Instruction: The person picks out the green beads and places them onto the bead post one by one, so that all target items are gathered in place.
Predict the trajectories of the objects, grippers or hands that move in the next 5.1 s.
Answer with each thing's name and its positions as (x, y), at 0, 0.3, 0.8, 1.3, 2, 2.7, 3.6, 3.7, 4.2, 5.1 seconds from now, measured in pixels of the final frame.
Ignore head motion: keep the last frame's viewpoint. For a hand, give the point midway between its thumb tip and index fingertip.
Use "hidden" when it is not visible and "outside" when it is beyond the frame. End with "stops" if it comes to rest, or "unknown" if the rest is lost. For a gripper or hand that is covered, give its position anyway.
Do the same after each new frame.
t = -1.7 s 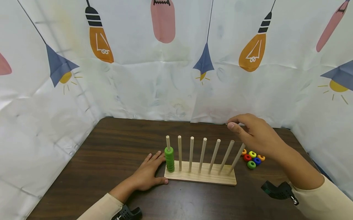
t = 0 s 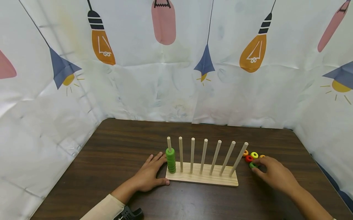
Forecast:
green wooden bead: (253, 166) (254, 167) (253, 171) (254, 163) (257, 151) (256, 142) (245, 139) (244, 139) (235, 139) (222, 138)
right hand: (249, 169) (248, 172) (248, 176) (248, 166) (251, 153) (251, 147) (240, 143) (239, 143) (231, 142) (217, 141)

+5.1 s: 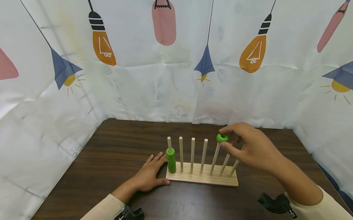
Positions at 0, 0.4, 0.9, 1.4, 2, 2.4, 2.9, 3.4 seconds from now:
green wooden bead: (222, 138) (217, 137) (210, 137) (203, 136) (194, 136) (188, 136) (182, 135) (174, 134)
right hand: (217, 141) (212, 139) (204, 140) (196, 139) (187, 137) (181, 137) (175, 137) (166, 136)

